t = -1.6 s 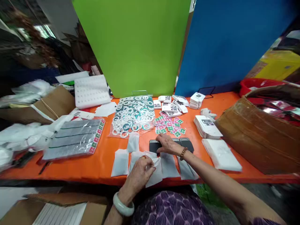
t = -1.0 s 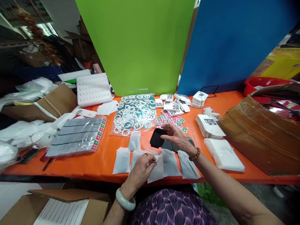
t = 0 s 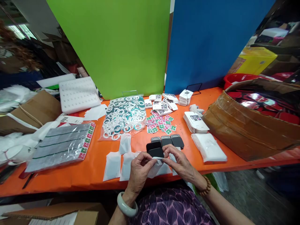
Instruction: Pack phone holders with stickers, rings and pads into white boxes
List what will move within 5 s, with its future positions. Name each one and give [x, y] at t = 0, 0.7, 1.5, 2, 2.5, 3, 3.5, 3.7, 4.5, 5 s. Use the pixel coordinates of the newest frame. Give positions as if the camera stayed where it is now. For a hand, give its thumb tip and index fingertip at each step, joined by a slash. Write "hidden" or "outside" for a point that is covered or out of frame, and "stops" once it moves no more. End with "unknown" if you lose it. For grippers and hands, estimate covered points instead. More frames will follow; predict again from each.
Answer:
black rounded pad: [155, 150] [156, 159] hidden hidden hidden hidden hidden hidden hidden hidden
white translucent pouch: [158, 167] [157, 157] [138, 143] stops
white translucent pouch: hidden hidden hidden hidden [205, 144] [203, 142] [163, 157] [161, 159] [157, 168] [161, 170]
left hand: [156, 159]/[153, 162] [154, 152]/[151, 156] [130, 152]/[126, 150] [147, 148]/[141, 146] [157, 148]/[152, 145] [174, 151]/[171, 149] [162, 150]/[162, 153] [161, 156]/[160, 156] [152, 154]/[150, 159] [153, 156]/[152, 158]
right hand: [163, 158]/[167, 160] [160, 154]/[161, 149] [138, 137]/[138, 135] [197, 136]/[194, 138] [213, 142]/[210, 142] [210, 145]/[209, 146] [168, 150]/[167, 138] [161, 152]/[159, 145] [164, 147]/[160, 145] [161, 155]/[165, 164]

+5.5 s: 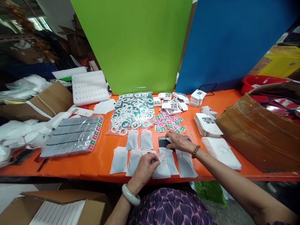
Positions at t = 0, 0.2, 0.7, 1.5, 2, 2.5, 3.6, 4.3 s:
black rounded pad: [164, 142] [164, 142] [165, 136] [164, 150] [165, 149] [171, 161] hidden hidden
white translucent pouch: [161, 166] [161, 166] [161, 166] [165, 172] [168, 172] [170, 159] [159, 138] [159, 138]
white translucent pouch: hidden hidden [188, 157] [188, 157] [188, 157] [188, 157] [172, 146] [174, 158]
left hand: [159, 163]/[160, 165] [158, 163]/[160, 165] [160, 162]/[161, 164] [165, 157]/[162, 159] [168, 158]/[164, 161] [173, 160]/[171, 164] [152, 149]/[151, 149] [170, 161]/[167, 157]
right hand: [169, 145]/[168, 140] [168, 146]/[166, 141] [169, 135]/[169, 130] [177, 157]/[179, 154] [179, 159]/[181, 161] [183, 155]/[185, 158] [165, 132]/[165, 130] [175, 158]/[174, 145]

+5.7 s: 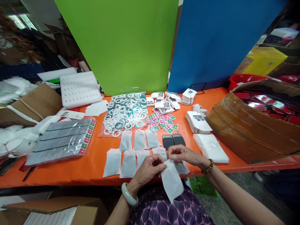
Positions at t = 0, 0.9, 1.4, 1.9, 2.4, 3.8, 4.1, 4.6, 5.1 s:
black rounded pad: [168, 141] [166, 137] [166, 151] [164, 148] [167, 149] hidden hidden hidden hidden
white translucent pouch: [172, 180] [167, 167] [165, 170] [166, 166] [168, 161] [166, 135] stops
left hand: [167, 165]/[164, 167] [161, 160]/[163, 163] [166, 162]/[163, 165] [165, 158]/[161, 160] [165, 156]/[162, 159] [156, 150]/[154, 149] [163, 149]/[161, 149] [166, 150]/[163, 150] [168, 151]/[164, 150]
right hand: [169, 157]/[171, 159] [169, 135]/[171, 128] [166, 153]/[165, 148] [172, 154]/[176, 154] [175, 150]/[177, 152] [190, 133]/[190, 134] [216, 142]/[213, 144] [214, 142]/[213, 144] [224, 144]/[223, 145]

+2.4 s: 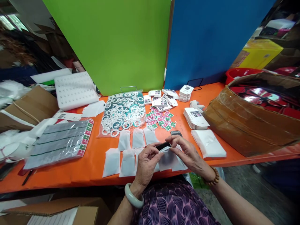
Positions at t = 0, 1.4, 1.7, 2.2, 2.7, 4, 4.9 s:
white translucent pouch: [165, 159] [164, 132] stops
white translucent pouch: hidden hidden hidden [206, 140] [209, 140] [219, 170] hidden
left hand: [163, 154]/[159, 157] [154, 148]/[151, 147] [161, 147]/[159, 147] [163, 148]/[161, 148] [165, 148]/[162, 148] [167, 152]/[166, 153] [191, 167]/[187, 166]
right hand: [172, 148]/[174, 150] [188, 130]/[187, 131] [214, 138]/[210, 139] [212, 138]/[210, 139] [221, 139]/[219, 140] [188, 149]/[186, 148] [190, 146]/[188, 146]

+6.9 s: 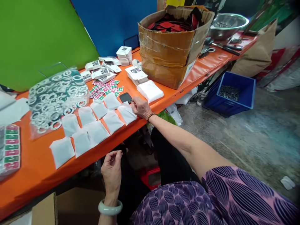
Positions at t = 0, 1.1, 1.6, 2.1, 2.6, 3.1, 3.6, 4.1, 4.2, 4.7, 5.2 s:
white translucent pouch: hidden hidden hidden hidden [126, 161] [113, 175] [138, 179] [165, 216] [166, 218] [173, 218] outside
left hand: [121, 152]/[120, 153] [135, 157]/[134, 157] unknown
right hand: [133, 103]/[132, 105] [133, 105]/[133, 106] [132, 106]/[132, 107] [133, 105]/[132, 107] [132, 107]/[132, 107] [131, 154]/[127, 142] [141, 182]/[143, 182] [160, 202]/[163, 198] [165, 208]/[165, 200] [170, 214]/[173, 209] [171, 224]/[175, 219]

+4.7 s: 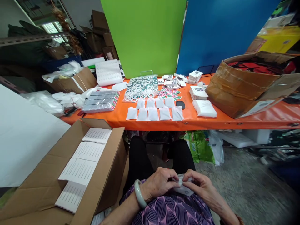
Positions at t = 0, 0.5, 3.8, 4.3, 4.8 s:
white translucent pouch: [183, 186] [182, 184] [159, 130] [174, 117] [178, 109]
left hand: [180, 186]/[182, 184] [178, 179]/[178, 182] [152, 126]/[154, 128] [168, 114]/[167, 116] [175, 107]/[175, 110]
right hand: [182, 181]/[184, 184] [184, 179]/[187, 183] [162, 122]/[164, 126] [174, 113]/[173, 115] [181, 105]/[179, 100]

